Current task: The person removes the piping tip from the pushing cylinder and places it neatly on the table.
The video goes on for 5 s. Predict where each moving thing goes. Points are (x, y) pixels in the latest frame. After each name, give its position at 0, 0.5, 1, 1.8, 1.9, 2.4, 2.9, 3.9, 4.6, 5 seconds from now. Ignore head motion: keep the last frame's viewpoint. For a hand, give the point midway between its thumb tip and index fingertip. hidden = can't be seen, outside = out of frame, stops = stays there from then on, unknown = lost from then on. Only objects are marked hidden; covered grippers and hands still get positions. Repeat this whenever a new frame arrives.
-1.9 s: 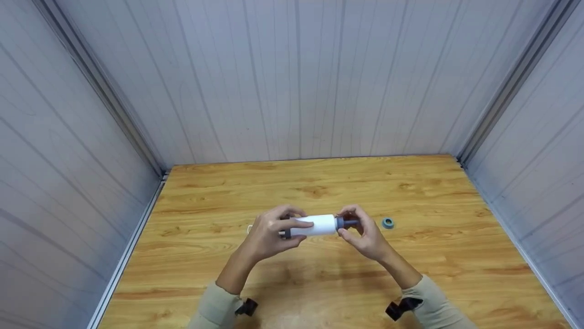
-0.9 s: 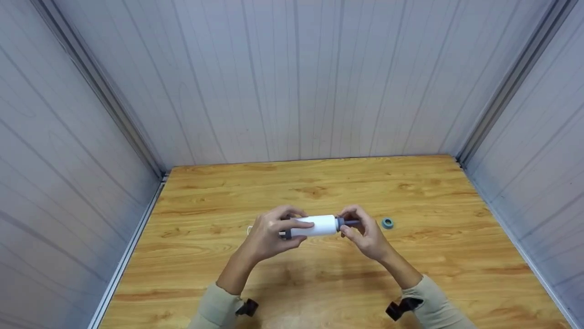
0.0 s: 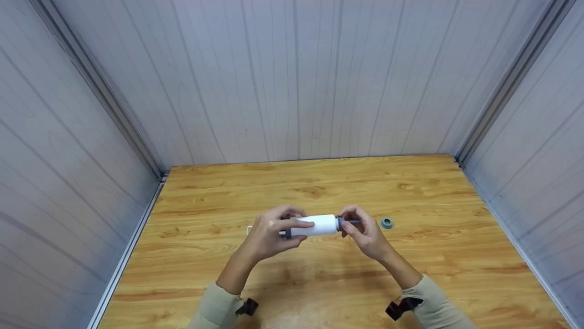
white piping cylinder with purple-gray collar: (308, 226) (308, 225) (308, 226) (298, 225) (298, 225) (295, 224) (290, 228) (286, 244) (285, 251) (286, 251)
left hand: (306, 230) (307, 229) (306, 229) (296, 227) (295, 227) (293, 228) (288, 232) (282, 246) (282, 253) (285, 254)

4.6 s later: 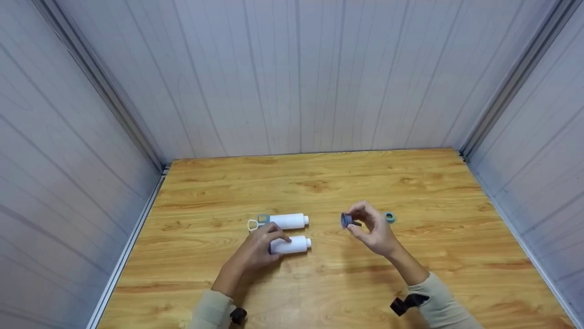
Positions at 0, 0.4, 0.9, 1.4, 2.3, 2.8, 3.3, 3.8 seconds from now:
purple-gray screw ring: (346, 220) (346, 220) (345, 221) (346, 219) (345, 221) (341, 220) (338, 219) (334, 219)
purple-gray long piping tip: (355, 223) (355, 223) (355, 223) (357, 222) (354, 222) (351, 221) (347, 222) (343, 222)
left hand: (283, 247) (285, 248) (286, 248) (286, 247) (290, 230) (293, 220) (302, 215) (313, 215)
right hand: (345, 218) (345, 219) (344, 218) (346, 218) (343, 219) (338, 218) (335, 219) (331, 218)

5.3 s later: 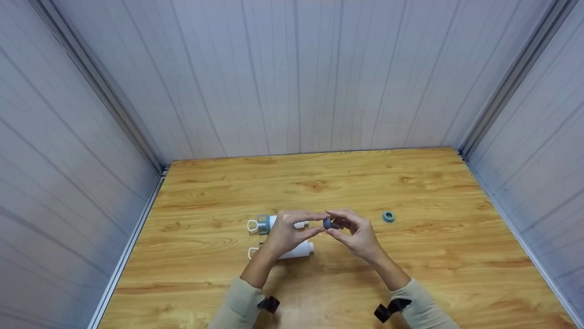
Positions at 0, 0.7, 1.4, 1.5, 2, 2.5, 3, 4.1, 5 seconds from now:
purple-gray long piping tip: (336, 226) (330, 221) stops

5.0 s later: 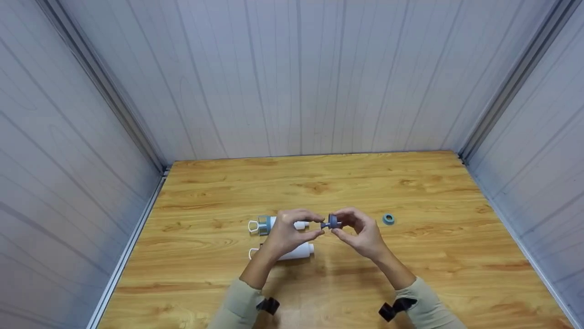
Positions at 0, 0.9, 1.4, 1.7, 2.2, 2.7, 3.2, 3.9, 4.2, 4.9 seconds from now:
purple-gray screw ring: (332, 221) (345, 220) (353, 219) (364, 219) (380, 219) (394, 216) (400, 219) (400, 230) (398, 232) (395, 239)
purple-gray long piping tip: (328, 224) (330, 224) (334, 224) (335, 222) (348, 221) (362, 221) (367, 225) (364, 229) (361, 232) (357, 238)
left hand: (321, 223) (319, 223) (323, 223) (325, 222) (338, 221) (352, 220) (357, 224) (356, 228) (354, 230) (350, 238)
right hand: (331, 221) (343, 220) (352, 219) (362, 220) (378, 219) (391, 215) (397, 219) (396, 228) (395, 232) (393, 239)

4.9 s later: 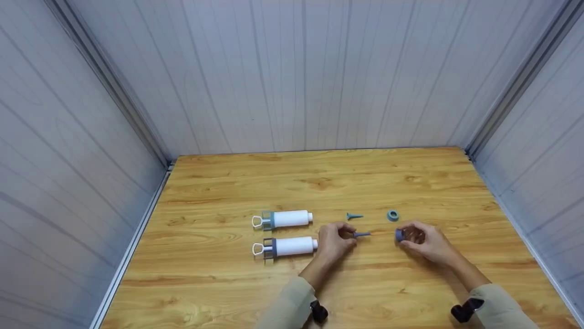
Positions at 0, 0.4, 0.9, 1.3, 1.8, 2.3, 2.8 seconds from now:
left hand: (353, 234) (352, 237) (353, 239) (353, 239) (355, 235) (352, 226) (338, 218)
right hand: (397, 235) (396, 236) (397, 237) (396, 238) (397, 237) (398, 230) (400, 224)

